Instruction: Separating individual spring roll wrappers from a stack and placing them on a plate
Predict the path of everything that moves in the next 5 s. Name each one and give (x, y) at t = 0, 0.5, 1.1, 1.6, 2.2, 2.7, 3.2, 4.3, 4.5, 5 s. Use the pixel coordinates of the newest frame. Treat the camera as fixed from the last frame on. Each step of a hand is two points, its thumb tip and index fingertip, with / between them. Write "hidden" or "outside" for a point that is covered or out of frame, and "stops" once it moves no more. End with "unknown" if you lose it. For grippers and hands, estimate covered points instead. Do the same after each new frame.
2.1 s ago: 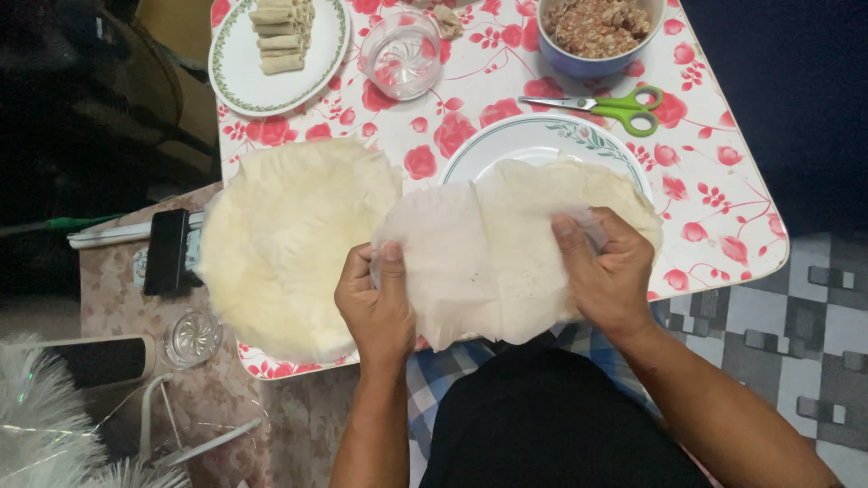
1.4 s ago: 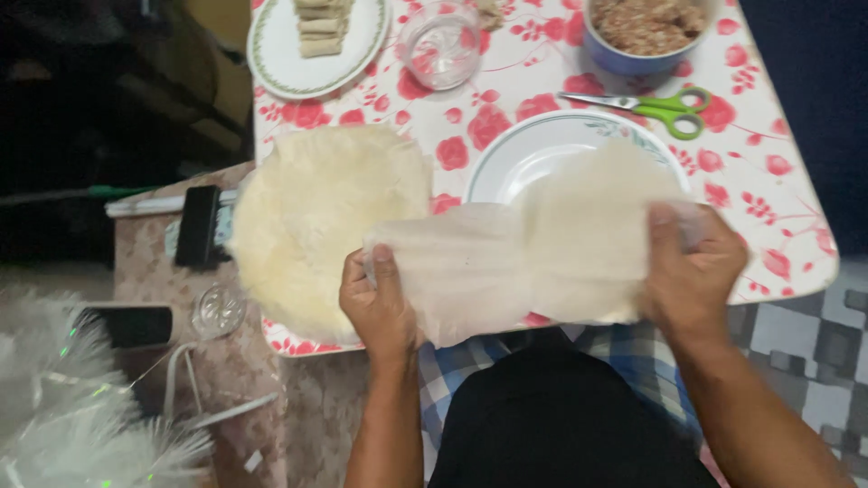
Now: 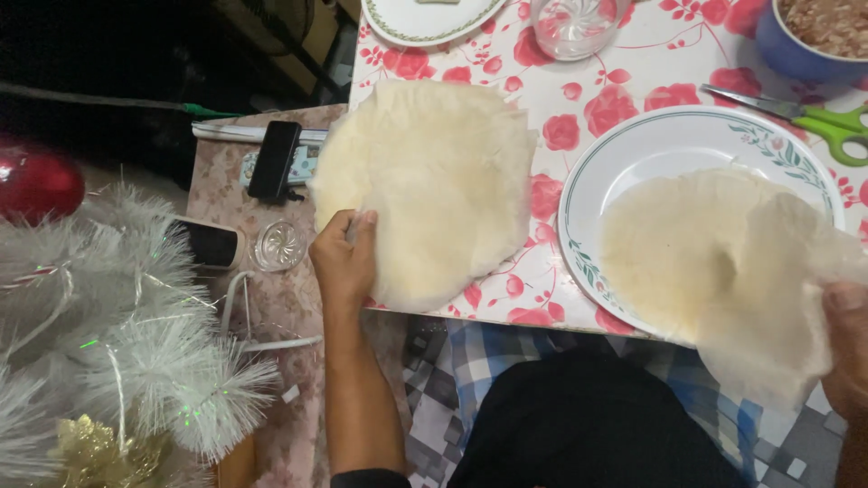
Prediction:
thin round spring roll wrapper: (441, 224) (405, 198) (405, 198) hidden hidden hidden hidden hidden hidden hidden
thin round spring roll wrapper: (770, 301) (722, 331) (437, 300) (386, 230) (387, 234) (402, 221) stops
left hand: (368, 214)/(369, 226) (360, 207)/(343, 201) (342, 295)/(389, 218) (342, 221)/(330, 221) (338, 217)/(327, 217) (336, 220)/(324, 201) (356, 204)/(337, 187) (780, 347)/(787, 320) (781, 342)/(785, 321) (796, 331)/(803, 326)
right hand: (835, 284)/(795, 257) (717, 287)/(705, 273) (389, 277)/(385, 288) (411, 187)/(397, 162) (665, 213)/(675, 169) (819, 301)/(839, 259) outside (814, 347)/(854, 318) (819, 345)/(858, 320) (810, 344)/(848, 318)

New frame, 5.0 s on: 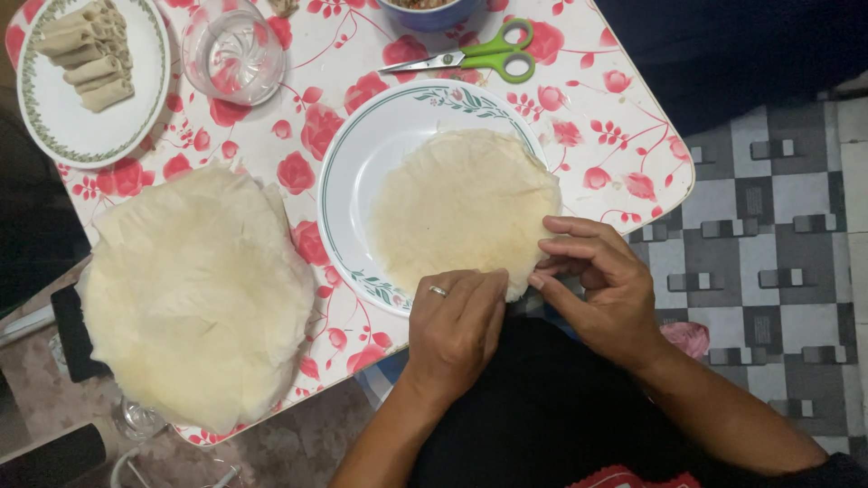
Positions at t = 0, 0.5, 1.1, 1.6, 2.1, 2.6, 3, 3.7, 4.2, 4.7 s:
thin round spring roll wrapper: (465, 214) (467, 205) (457, 207) (453, 197) (420, 192) (405, 203) (421, 216) (419, 216) (427, 206) (421, 203)
left hand: (507, 283)/(508, 276) (458, 258)/(458, 241) (445, 244)/(434, 216) (452, 238)/(439, 210) (388, 215)/(365, 189) (332, 214)/(311, 192) (376, 216)/(335, 187) (336, 206)/(347, 207) (377, 213)/(358, 202) (360, 203)/(366, 214)
right hand: (533, 279)/(545, 242) (542, 266)/(557, 234) (517, 260)/(511, 235) (447, 261)/(448, 202) (425, 198)/(422, 183) (425, 163)/(415, 151) (404, 195)/(394, 188) (415, 166)/(408, 161) (416, 170)/(414, 164) (450, 219)/(453, 163)

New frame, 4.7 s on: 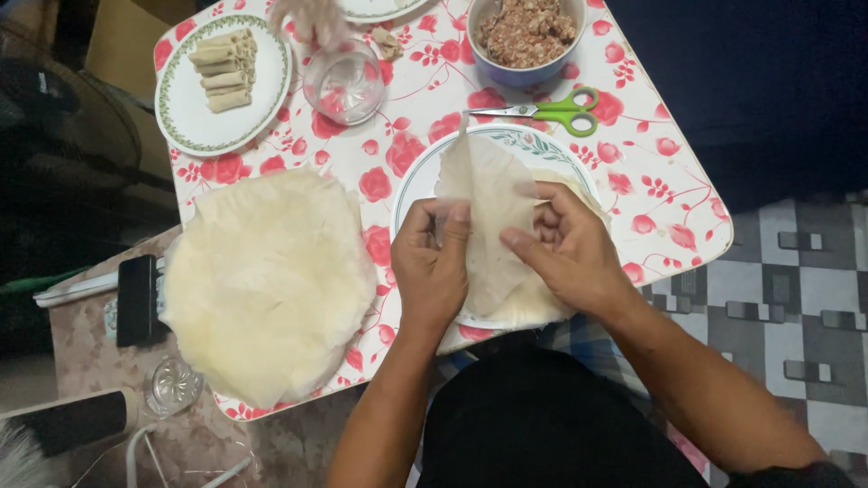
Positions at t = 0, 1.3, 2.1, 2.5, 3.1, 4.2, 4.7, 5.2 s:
thin round spring roll wrapper: (486, 224) (469, 232) (515, 273) (508, 278) (506, 275) (495, 295) (494, 292) (492, 289)
left hand: (461, 203)/(461, 214) (416, 194)/(431, 207) (496, 216)/(479, 206) (463, 204)/(465, 213) (458, 210)/(461, 227) (471, 213)/(459, 216) (470, 225)/(455, 223) (460, 222)/(450, 225)
right hand: (520, 235)/(528, 189) (501, 252)/(505, 218) (494, 230)/(497, 208) (508, 220)/(507, 219) (644, 92)/(669, 16) (485, 229)/(494, 230) (491, 226)/(494, 224) (495, 225)/(497, 226)

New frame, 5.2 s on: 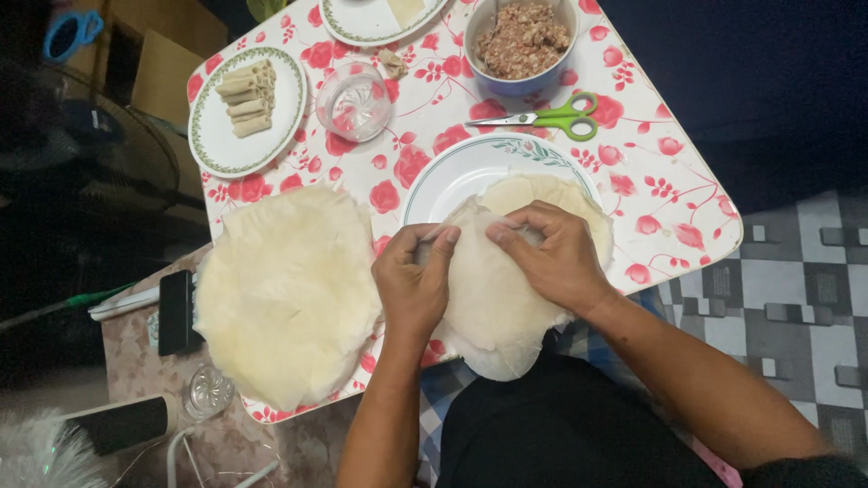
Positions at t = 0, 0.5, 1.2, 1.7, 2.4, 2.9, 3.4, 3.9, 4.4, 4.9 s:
thin round spring roll wrapper: (491, 291) (489, 292) (485, 284) (478, 277) (452, 270) (430, 263) (424, 273) (401, 272) (376, 278) (341, 283)
thin round spring roll wrapper: hidden hidden hidden hidden (510, 283) (492, 269) (492, 282) (497, 271) (502, 256) (519, 255)
left hand: (457, 228)/(449, 231) (450, 229)/(442, 232) (436, 221)/(430, 223) (454, 232)/(451, 236) (407, 220)/(415, 234) (389, 229)/(399, 235) (376, 245)/(386, 247) (330, 252)/(344, 258) (292, 262)/(305, 268) (268, 265)/(289, 277)
right hand: (492, 230)/(496, 231) (494, 229)/(499, 230) (499, 219)/(505, 220) (475, 240)/(481, 225) (496, 223)/(499, 232) (495, 233)/(501, 235) (485, 237)/(488, 244) (502, 230)/(501, 237) (519, 221)/(518, 226) (536, 213)/(537, 206)

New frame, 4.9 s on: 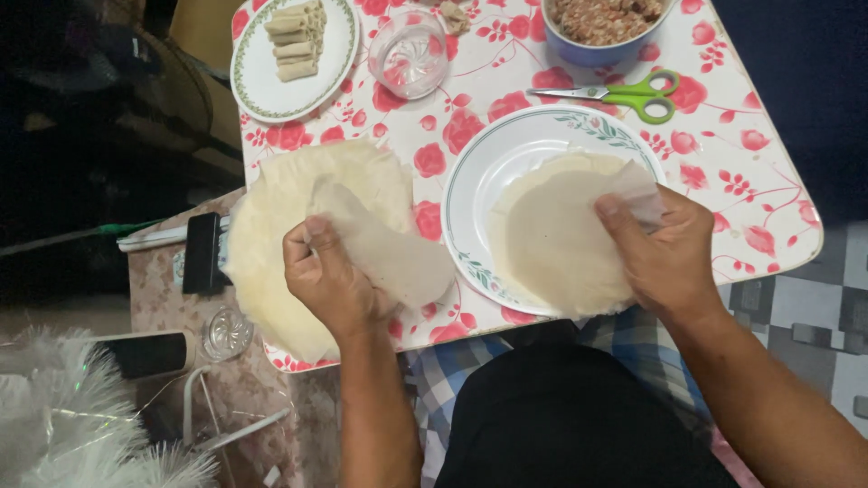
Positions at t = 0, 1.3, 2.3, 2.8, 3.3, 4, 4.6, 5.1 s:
thin round spring roll wrapper: (384, 247) (290, 389) (300, 290) (310, 284) (314, 287) (314, 287) hidden hidden
thin round spring roll wrapper: (572, 241) (615, 250) (634, 252) (632, 249) (630, 246) (432, 265) (403, 267) (429, 273)
left hand: (311, 219)/(329, 234) (254, 372)/(256, 365) (228, 250)/(235, 247) (256, 238)/(252, 235) (246, 236)/(217, 218) (345, 287)/(339, 257) (308, 269)/(309, 264) (341, 283)/(348, 279)
right hand: (600, 199)/(599, 191) (608, 225)/(608, 208) (612, 235)/(600, 229) unknown

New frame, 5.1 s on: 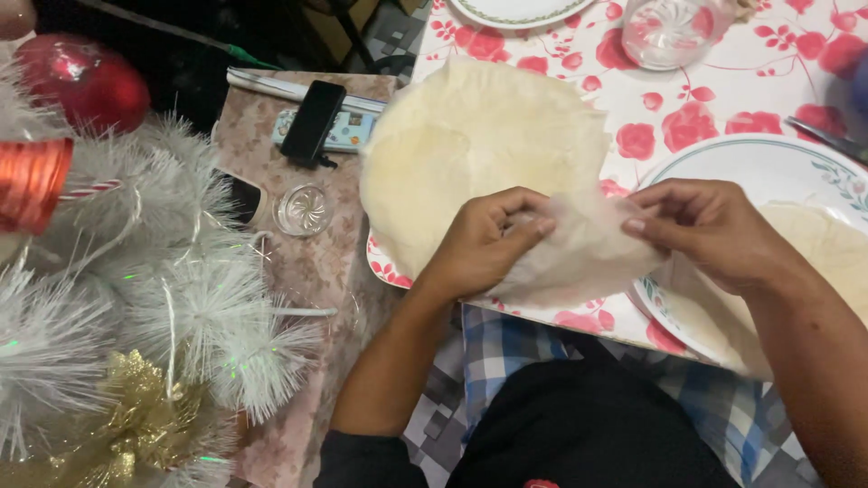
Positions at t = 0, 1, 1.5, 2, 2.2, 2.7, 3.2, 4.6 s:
thin round spring roll wrapper: (572, 251) (433, 142) (426, 144) (421, 148) (431, 133) stops
thin stack of spring roll wrappers: (800, 258) (800, 258) (800, 258) (800, 258) (800, 258) (800, 258) (800, 258) (830, 267)
left hand: (552, 222)/(555, 221) (387, 134)/(375, 119) (375, 145)/(362, 134) (385, 161)/(365, 147) (378, 164)/(353, 147) (462, 206)/(445, 187) (794, 392)/(818, 343) (853, 319)/(846, 319)
right hand: (630, 228)/(627, 210) (714, 246)/(722, 215) (764, 276)/(762, 253) (785, 299)/(785, 274) (797, 307)/(796, 282) outside (856, 386)/outside outside/(859, 311)

